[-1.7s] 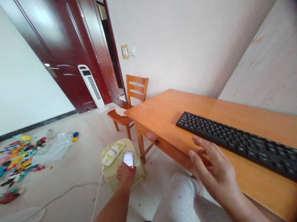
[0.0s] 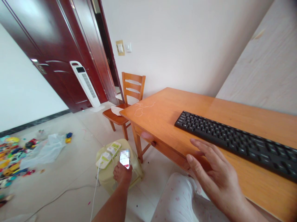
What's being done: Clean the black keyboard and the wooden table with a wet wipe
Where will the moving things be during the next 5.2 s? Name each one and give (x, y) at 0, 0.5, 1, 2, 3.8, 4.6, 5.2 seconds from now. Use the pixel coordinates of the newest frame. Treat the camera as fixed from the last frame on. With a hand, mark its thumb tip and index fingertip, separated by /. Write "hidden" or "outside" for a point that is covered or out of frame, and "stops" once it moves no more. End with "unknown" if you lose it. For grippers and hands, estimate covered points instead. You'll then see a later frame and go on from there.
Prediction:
left hand: (129, 165)/(119, 163) (131, 164)/(120, 163) (132, 159)/(123, 157) (195, 131)/(189, 130) (263, 154)/(245, 160) outside outside
right hand: (190, 159)/(192, 143) (189, 160)/(191, 142) (189, 159)/(189, 142) outside/(275, 168) unknown

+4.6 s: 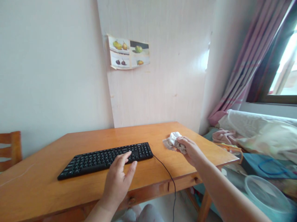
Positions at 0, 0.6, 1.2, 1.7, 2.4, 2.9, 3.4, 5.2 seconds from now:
crumpled grayish wet wipe: (180, 146) (148, 159) (144, 159) (145, 162) (145, 159) (144, 158) (143, 158) (147, 141)
white wet wipe: (171, 141) (174, 136) (165, 140) (166, 143) (166, 143) (166, 143) (165, 139) (168, 137)
small brush with a pale handle: (178, 134) (178, 134) (178, 134) (178, 134) (170, 133) (167, 133) stops
left hand: (134, 165)/(132, 153) (141, 164)/(144, 156) (139, 164)/(142, 157) (139, 165)/(143, 159) (142, 165)/(145, 159) (141, 165)/(144, 159) (139, 165)/(142, 157) (70, 162)/(66, 164)
right hand: (177, 140)/(178, 142) (171, 141)/(173, 135) (169, 146)/(167, 147) (170, 140)/(168, 137) (170, 141)/(171, 139) (168, 136)/(167, 138) (165, 141)/(162, 139) (150, 140)/(152, 144)

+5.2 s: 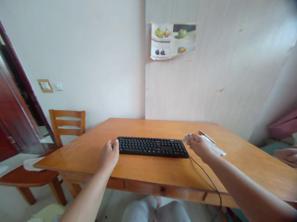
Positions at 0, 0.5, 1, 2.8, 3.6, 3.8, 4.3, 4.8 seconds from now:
crumpled grayish wet wipe: (187, 139) (182, 141) (182, 135) (168, 137) (155, 137) (151, 137) (144, 137) (137, 137)
left hand: (116, 140)/(112, 141) (116, 140)/(114, 143) (123, 149)/(114, 141) (124, 155)/(111, 141) (124, 155)/(112, 140) (125, 155)/(112, 141) (125, 155)/(112, 141) (123, 153)/(109, 141)
right hand: (186, 137)/(188, 142) (182, 139)/(184, 144) (182, 134)/(183, 136) (170, 139)/(167, 140) (156, 139)/(154, 140) (153, 139)/(150, 140) (145, 139)/(144, 140) (138, 139)/(137, 140)

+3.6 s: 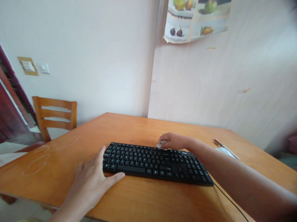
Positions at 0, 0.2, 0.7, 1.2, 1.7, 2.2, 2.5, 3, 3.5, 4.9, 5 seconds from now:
crumpled grayish wet wipe: (161, 144) (156, 144) (146, 143) (137, 142) (129, 141) (121, 140) (116, 140) (111, 141) (104, 148) (104, 172) (108, 172)
left hand: (119, 170)/(103, 147) (120, 170)/(103, 147) (120, 171)/(103, 147) (117, 167)/(99, 148) (92, 168)/(89, 157) (90, 170)/(88, 158) (91, 170)/(88, 158) (85, 168)/(84, 158) (72, 164)/(77, 157) (78, 161)/(88, 154) (80, 160)/(90, 154)
right hand: (163, 148)/(159, 148) (158, 147)/(155, 148) (148, 146)/(146, 147) (139, 145)/(137, 145) (131, 144)/(130, 145) (123, 143)/(122, 144) (118, 143)/(118, 144) (112, 145)/(112, 145) (106, 151)/(106, 151) (105, 176)/(106, 175) (109, 177)/(109, 176)

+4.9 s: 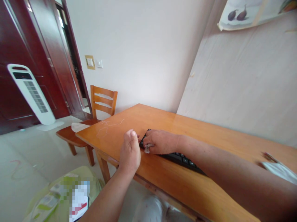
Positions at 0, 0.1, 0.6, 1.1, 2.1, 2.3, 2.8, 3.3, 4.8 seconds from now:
crumpled grayish wet wipe: (147, 148) (150, 149) (166, 156) (185, 164) (146, 132) (146, 134) (146, 136) (152, 139) (205, 153)
left hand: (132, 134)/(135, 131) (133, 134)/(136, 132) (136, 133)/(139, 134) (137, 134)/(139, 134) (136, 134)/(139, 137) (136, 134)/(139, 137) (137, 133)/(140, 137) (138, 133)/(140, 138) (149, 136)/(145, 131)
right hand: (149, 151)/(148, 151) (152, 153)/(151, 152) (169, 159)/(167, 160) (190, 168)/(187, 169) (146, 135)/(146, 132) (146, 136)/(145, 134) (148, 138)/(147, 136) (155, 143)/(154, 140) (203, 156)/(201, 154)

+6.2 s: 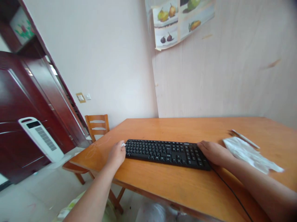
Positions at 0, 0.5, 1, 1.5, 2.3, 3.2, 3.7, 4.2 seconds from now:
crumpled grayish wet wipe: (123, 145) (135, 145) (156, 146) (168, 146) (131, 138) (158, 141) (168, 147) (172, 151)
left hand: (123, 146)/(126, 143) (135, 147)/(137, 143) (155, 149)/(158, 146) (166, 150)/(170, 140) (132, 140)/(132, 139) (157, 143)/(160, 142) (165, 149)/(170, 145) (172, 153)/(176, 147)

